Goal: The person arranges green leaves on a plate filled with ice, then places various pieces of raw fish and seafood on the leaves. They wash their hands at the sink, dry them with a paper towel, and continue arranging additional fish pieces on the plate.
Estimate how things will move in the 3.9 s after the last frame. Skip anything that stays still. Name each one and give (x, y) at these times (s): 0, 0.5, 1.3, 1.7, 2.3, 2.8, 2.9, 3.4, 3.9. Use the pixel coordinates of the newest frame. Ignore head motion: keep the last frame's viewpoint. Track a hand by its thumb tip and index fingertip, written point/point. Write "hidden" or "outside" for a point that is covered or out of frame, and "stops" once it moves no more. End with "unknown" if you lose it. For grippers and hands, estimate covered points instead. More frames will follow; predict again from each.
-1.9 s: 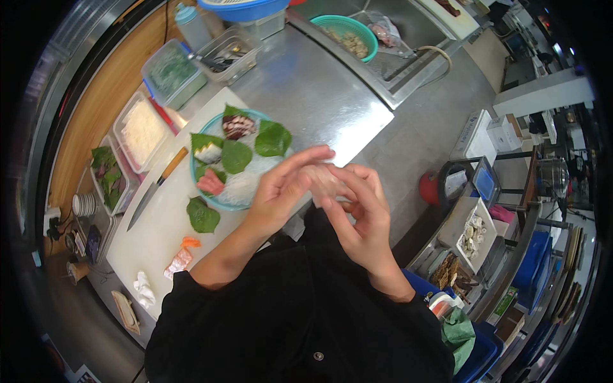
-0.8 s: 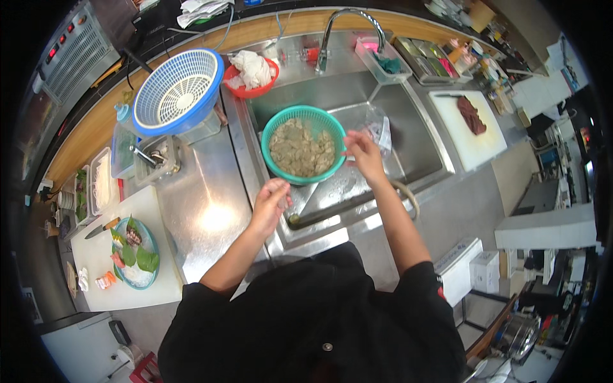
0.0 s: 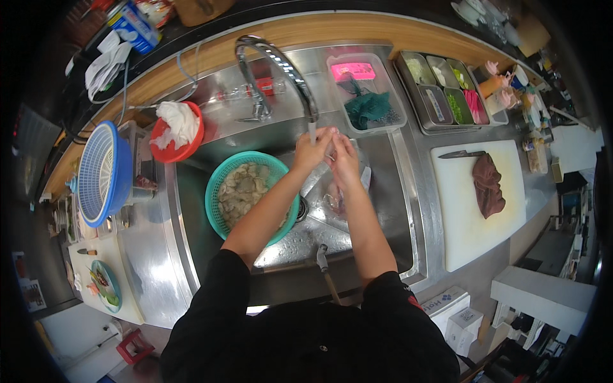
pale raw seafood slices: (330, 144) (321, 148) (345, 161) (329, 147) (328, 157) (320, 154) (320, 158) (320, 156) (326, 151)
left hand: (329, 133)/(332, 132) (318, 142)/(315, 140) (319, 142)/(321, 142) (331, 148)/(333, 140) (316, 151)/(318, 152) (313, 148)/(318, 149) (313, 148)/(319, 149) (319, 147)/(322, 152) (329, 146)/(326, 156)
right hand: (338, 136)/(330, 134) (327, 144)/(328, 141) (342, 156)/(344, 152) (349, 160)/(341, 163) (334, 155)/(329, 150) (324, 155)/(327, 148) (330, 154)/(330, 148) (324, 163)/(323, 152) (335, 153)/(337, 147)

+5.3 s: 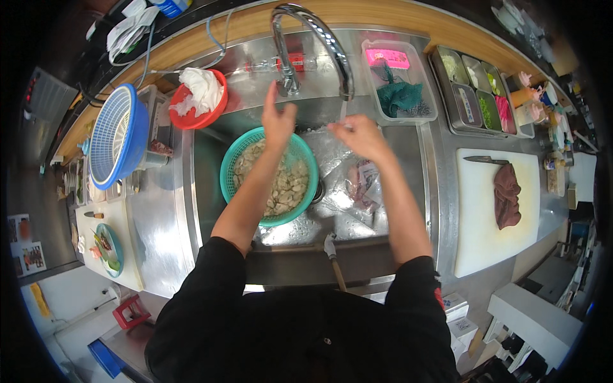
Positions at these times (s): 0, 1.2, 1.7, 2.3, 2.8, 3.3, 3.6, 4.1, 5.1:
pale raw seafood slices: (341, 127) hidden (81, 241) (90, 233) (90, 233) (90, 233) hidden hidden hidden
crumpled white paper towel: (81, 244) (81, 244) (81, 244) (80, 242) (89, 255) (81, 241) (83, 247) hidden hidden
left hand: (288, 100)/(265, 82) (165, 324)/(162, 318) (124, 303)/(123, 299) (89, 245)/(86, 240) (95, 255)/(95, 251) (88, 233)/(87, 228) (89, 250)/(88, 246) (135, 360)/(138, 364) (162, 367)/(165, 367)
right hand: (327, 124)/(336, 130) (233, 195)/(247, 204) (84, 243)/(84, 239) (93, 225)/(93, 221) (102, 268)/(102, 265) (94, 276)/(97, 268) (131, 323)/(138, 326) outside outside

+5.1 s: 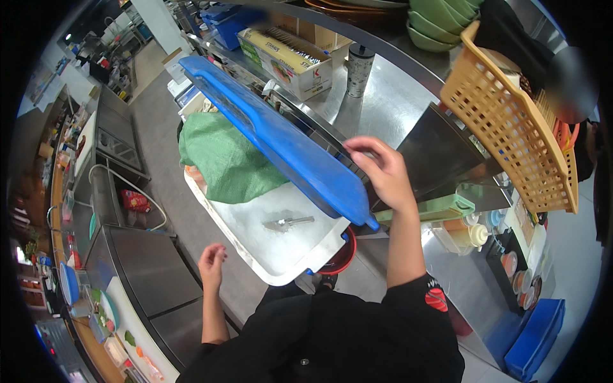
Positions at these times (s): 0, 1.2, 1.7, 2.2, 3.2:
left hand: (220, 249)/(220, 245) (397, 301)/(403, 306) unknown
right hand: (353, 156)/(346, 145) (429, 343)/(431, 339) unknown

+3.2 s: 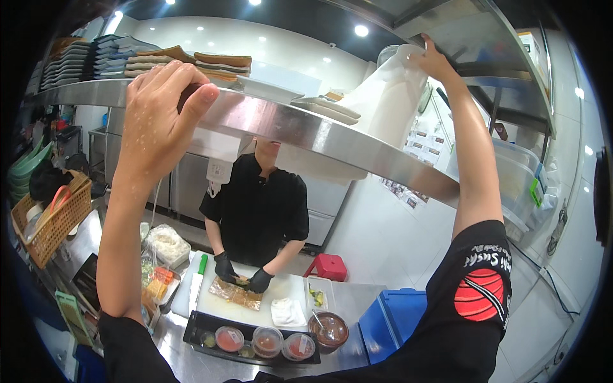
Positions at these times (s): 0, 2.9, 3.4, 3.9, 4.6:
paper towel roll: (388, 101) hidden (443, 329) (443, 331) outside
flat white paper towel sheet: hidden (345, 350) (288, 362) (255, 375) outside
left hand: (211, 86)/(194, 87) (331, 346)/(333, 348) (282, 366)/(281, 349) (229, 368)/(229, 357) outside

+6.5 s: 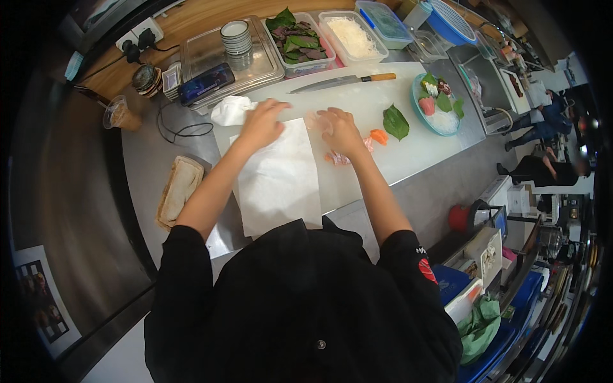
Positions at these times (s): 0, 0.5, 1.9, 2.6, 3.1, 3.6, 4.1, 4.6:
pale raw seafood slices: (317, 122) (325, 122) (307, 129) (287, 134) (276, 137) (274, 137) (277, 146) (277, 146)
left hand: (280, 126)/(290, 108) (314, 111)/(315, 104) (299, 119)/(300, 112) (285, 127)/(287, 117) (273, 137)/(274, 138) (272, 137)/(271, 129) (258, 224)/(257, 216) (252, 206)/(253, 199)
right hand: (326, 131)/(320, 115) (335, 121)/(335, 115) (318, 123)/(320, 121) (290, 144)/(292, 143) (276, 142)/(275, 129) (281, 151)/(284, 144) (327, 225)/(320, 217) (332, 184)/(329, 177)

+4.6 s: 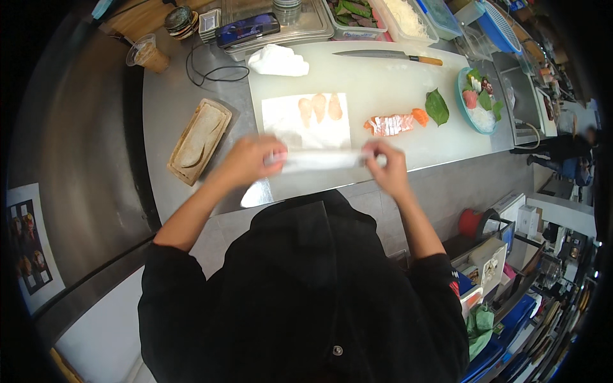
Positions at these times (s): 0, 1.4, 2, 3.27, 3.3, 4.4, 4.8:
pale raw seafood slices: (320, 107) hidden hidden hidden hidden (330, 160) (328, 159)
flat white paper towel sheet: (308, 134) (312, 109) (315, 107) (314, 104) (315, 104) (314, 156) (314, 168)
left hand: (279, 161)/(281, 154) (347, 123)/(356, 105) (330, 118)/(337, 91) (316, 116)/(318, 90) (316, 115)/(317, 89) (314, 184)/(318, 179) (307, 168)/(311, 161)
right hand: (366, 154)/(364, 146) (363, 114)/(360, 104) (321, 138)/(332, 108) (313, 127)/(324, 94) (312, 129)/(323, 95) (374, 152)/(373, 138) (351, 179)/(353, 169)

